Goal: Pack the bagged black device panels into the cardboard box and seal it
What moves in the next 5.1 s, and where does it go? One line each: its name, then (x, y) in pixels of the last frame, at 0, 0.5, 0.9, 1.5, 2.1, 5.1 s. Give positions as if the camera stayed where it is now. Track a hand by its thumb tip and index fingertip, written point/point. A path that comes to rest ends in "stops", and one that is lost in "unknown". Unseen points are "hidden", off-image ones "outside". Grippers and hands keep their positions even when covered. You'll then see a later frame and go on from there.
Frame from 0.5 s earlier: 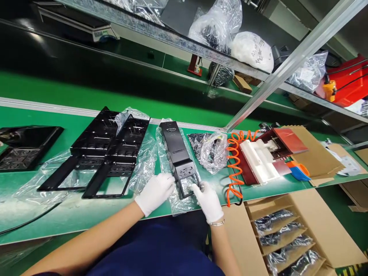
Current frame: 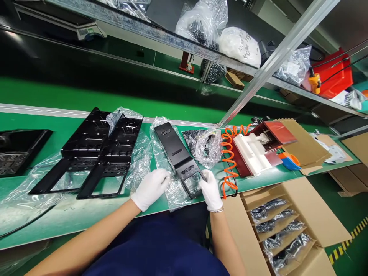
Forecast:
black device panel: (179, 159) (194, 167) (199, 172) (189, 181) (178, 177) (185, 176)
left hand: (166, 176)/(167, 180) (187, 171)/(190, 153) (179, 153)/(181, 141) (158, 143)/(160, 142) (179, 163)/(176, 149) (152, 142)/(161, 139)
right hand: (201, 183)/(200, 176) (221, 207)/(220, 189) (224, 208)/(222, 190) (226, 211)/(223, 197) (195, 202)/(195, 178) (200, 216)/(200, 200)

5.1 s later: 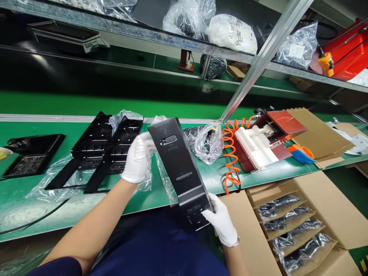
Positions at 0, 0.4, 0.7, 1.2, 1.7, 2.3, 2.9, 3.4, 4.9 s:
black device panel: (181, 170) (180, 173) (187, 167) (199, 170) (223, 176) (170, 124) (193, 118) (195, 119) (168, 137)
left hand: (144, 138)/(156, 135) (148, 128)/(155, 127) (135, 127)/(152, 124) (148, 139)/(160, 140) (187, 205)/(181, 200) (178, 157)/(175, 147) (194, 167)/(187, 149) (186, 162)/(185, 152) unknown
right hand: (198, 210)/(199, 195) (216, 212)/(214, 193) (236, 209)/(236, 194) (258, 200)/(258, 192) (278, 152)/(273, 128) (180, 171)/(185, 155) (193, 166)/(200, 154) (196, 167)/(202, 156) (185, 204)/(186, 175)

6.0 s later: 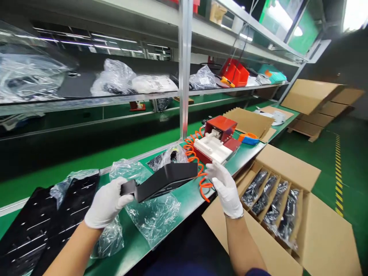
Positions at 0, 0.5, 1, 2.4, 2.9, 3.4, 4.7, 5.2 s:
black device panel: (161, 182) (180, 180) (179, 196) (163, 214) (155, 218) (171, 219) hidden (220, 220)
clear plastic bag: (147, 205) (147, 205) (147, 205) (147, 205) (147, 205) (147, 205) (147, 205) (132, 190)
left hand: (133, 192)/(122, 194) (137, 187)/(133, 174) (129, 192)/(143, 192) unknown
right hand: (212, 178)/(212, 162) (231, 167)/(235, 168) (229, 176)/(234, 176) (221, 191)/(225, 180) (221, 193)/(225, 180) (224, 194)/(231, 186) unknown

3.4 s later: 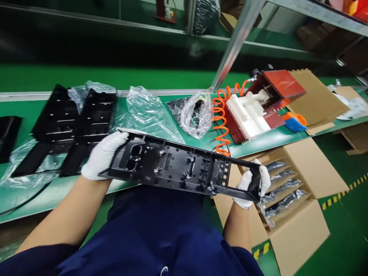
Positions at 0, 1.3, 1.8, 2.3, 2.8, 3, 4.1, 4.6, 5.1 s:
black device panel: (181, 167) hidden (228, 190) (227, 185) (213, 177) (214, 171) (175, 144) (174, 145) (167, 142)
clear plastic bag: (151, 119) (151, 119) (147, 128) (157, 125) (148, 121) (150, 121) (155, 133) (166, 145) (163, 147)

